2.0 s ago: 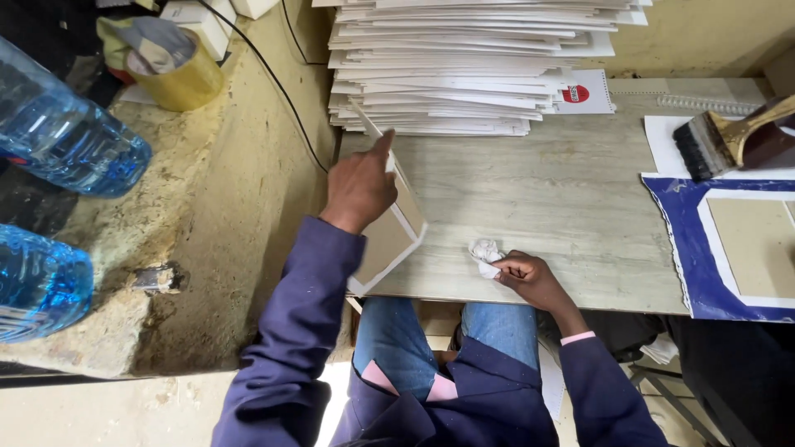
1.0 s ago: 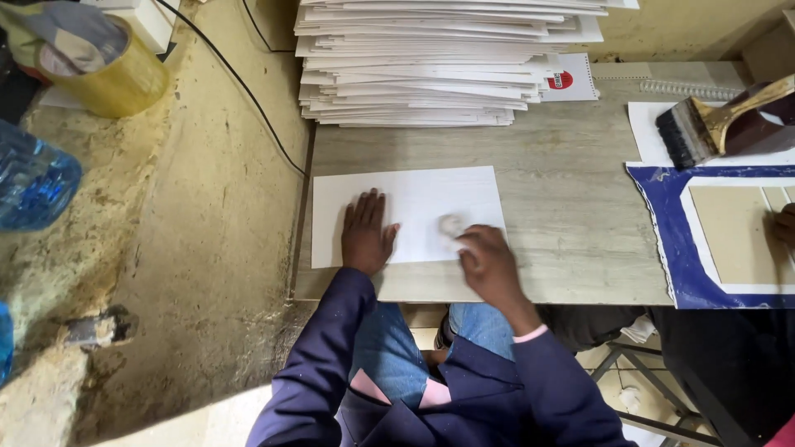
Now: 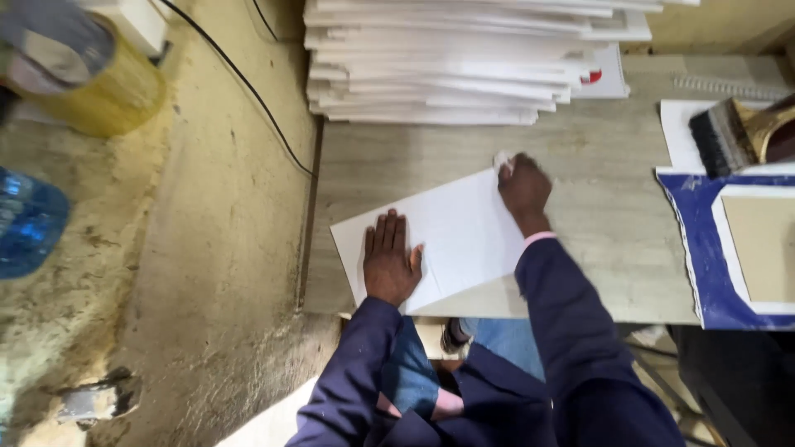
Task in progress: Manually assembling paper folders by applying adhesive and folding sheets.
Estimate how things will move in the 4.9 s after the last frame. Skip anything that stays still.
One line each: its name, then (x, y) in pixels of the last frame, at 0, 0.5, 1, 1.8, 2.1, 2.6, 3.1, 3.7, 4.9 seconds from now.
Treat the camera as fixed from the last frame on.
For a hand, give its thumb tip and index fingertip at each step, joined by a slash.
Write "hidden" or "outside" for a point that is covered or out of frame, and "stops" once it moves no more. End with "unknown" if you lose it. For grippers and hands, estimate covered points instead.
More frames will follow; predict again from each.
crumpled white cloth: (503, 163) (500, 165) (505, 172) (489, 221) (496, 233) (492, 239) (533, 195) (498, 193) (527, 225)
right hand: (494, 171)/(502, 172) (490, 177)/(501, 176) (493, 181)/(503, 183) (492, 216)/(506, 221) (498, 234)/(511, 237) (496, 231)/(510, 224) (526, 201)/(539, 205) (499, 189)/(515, 191) (528, 227)/(541, 229)

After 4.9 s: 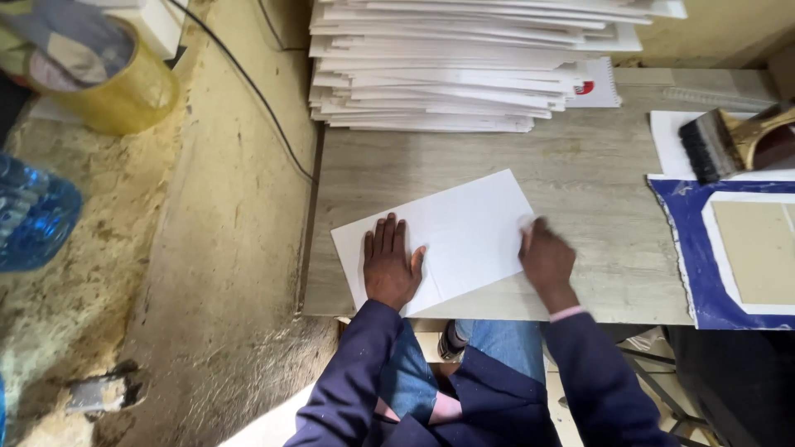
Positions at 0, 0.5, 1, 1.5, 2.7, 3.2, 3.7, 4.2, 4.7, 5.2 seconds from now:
crumpled white cloth: (527, 227) (529, 213) (484, 229) (509, 208) (547, 244) (461, 206) (488, 277) (452, 235) (442, 196) (445, 260)
right hand: (527, 229)/(540, 231) (521, 222)/(529, 220) (485, 232)/(494, 232) (502, 219)/(510, 219) (542, 247)/(552, 248) (458, 211)/(462, 208) (481, 284)/(487, 286) (447, 240)/(453, 242) (442, 201)/(450, 200) (440, 264)/(446, 263)

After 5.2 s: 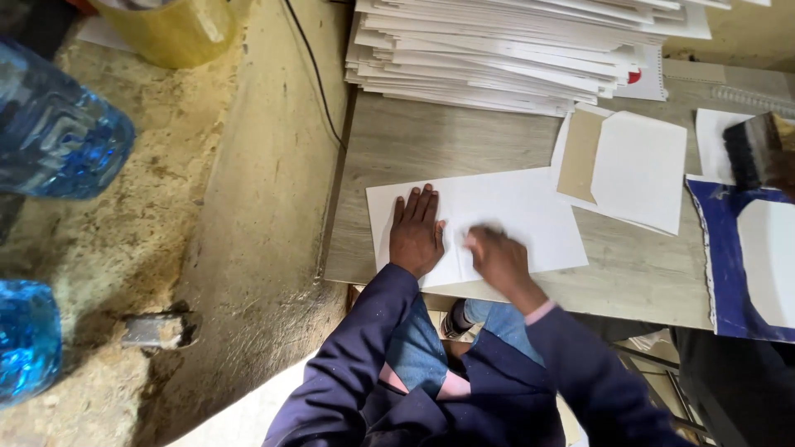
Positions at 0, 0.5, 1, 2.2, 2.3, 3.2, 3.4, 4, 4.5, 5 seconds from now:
white paper-covered folder board: (475, 228) (473, 226) (474, 229) (472, 229) (473, 227) (467, 234) (443, 237) stops
crumpled white cloth: (470, 238) (467, 252) (440, 172) (494, 265) (493, 239) (553, 230) (464, 248) (532, 205) (530, 172) (535, 214)
left hand: (443, 219)/(435, 193) (435, 217)/(430, 192) (435, 220)/(432, 194) (440, 223)/(433, 197) (441, 225)/(433, 198) (436, 231)/(422, 202) (415, 234)/(402, 203) (508, 241)/(498, 213) stops
right hand: (465, 242)/(469, 242) (460, 262)/(465, 263) (440, 177)/(447, 179) (489, 270)/(498, 267) (490, 243)/(498, 239) (544, 229)/(548, 234) (458, 256)/(461, 253) (529, 207)/(536, 206) (527, 173)/(536, 180) (528, 217)/(537, 220)

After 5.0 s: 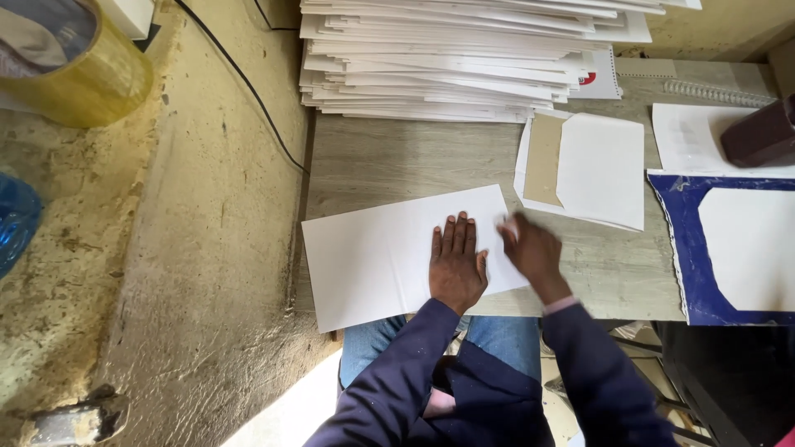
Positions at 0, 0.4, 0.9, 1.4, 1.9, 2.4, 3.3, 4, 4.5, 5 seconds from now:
white paper-covered folder board: (414, 256) (417, 257) (415, 257) (417, 258) (418, 257) (420, 260) (439, 259) outside hidden hidden
crumpled white cloth: (507, 225) (490, 199) (471, 198) (422, 229) (375, 263) (492, 196) (319, 317) (360, 281) (357, 276) (424, 171)
left hand: (486, 251)/(471, 223) (487, 253)/(480, 231) (486, 256)/(486, 247) (482, 283)/(484, 271) (353, 270)/(353, 248) (367, 279)/(353, 251) (293, 328)/(303, 318) (345, 279)/(351, 270) (349, 272)/(356, 263) (426, 157)/(435, 146)
right hand: (500, 229)/(509, 230) (477, 202)/(486, 201) (460, 208)/(466, 207) (415, 241)/(418, 233) (370, 264)/(373, 258) (484, 206)/(496, 206) (440, 303)/(420, 289) outside (616, 155)/(634, 151) (617, 189)/(628, 195)

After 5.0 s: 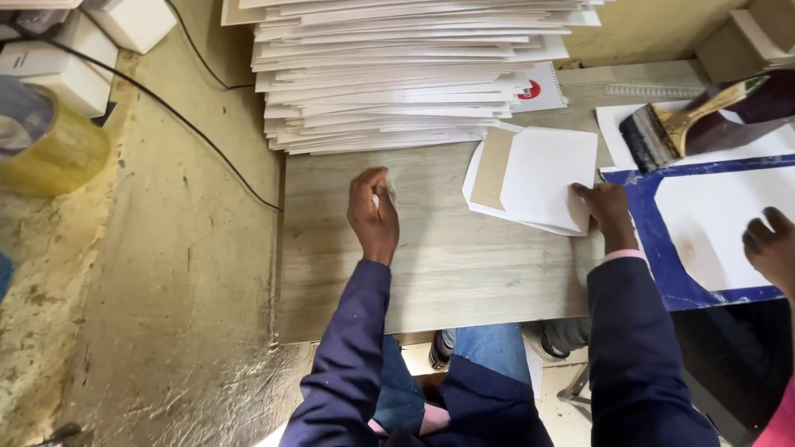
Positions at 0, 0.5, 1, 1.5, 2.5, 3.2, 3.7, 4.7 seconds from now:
crumpled white cloth: (386, 192) (409, 136) (442, 153) stops
folder board with open paper flaps: (532, 178) (491, 262) (460, 322) (433, 321) (424, 279) (428, 282) (422, 283) (417, 283)
left hand: (375, 179)/(381, 168) (434, 156)/(402, 118) (403, 373)/(404, 360) (391, 309)/(386, 277) (334, 238)/(329, 231) (404, 253)/(401, 240) (393, 254)/(390, 231) (377, 254)/(358, 235)
right hand: (572, 186)/(584, 190) (553, 275)/(553, 265) (510, 301)/(498, 284) (503, 273)/(495, 265) (493, 224)/(492, 209) (414, 248)/(419, 232) (419, 243)/(442, 221) (451, 182)/(459, 178)

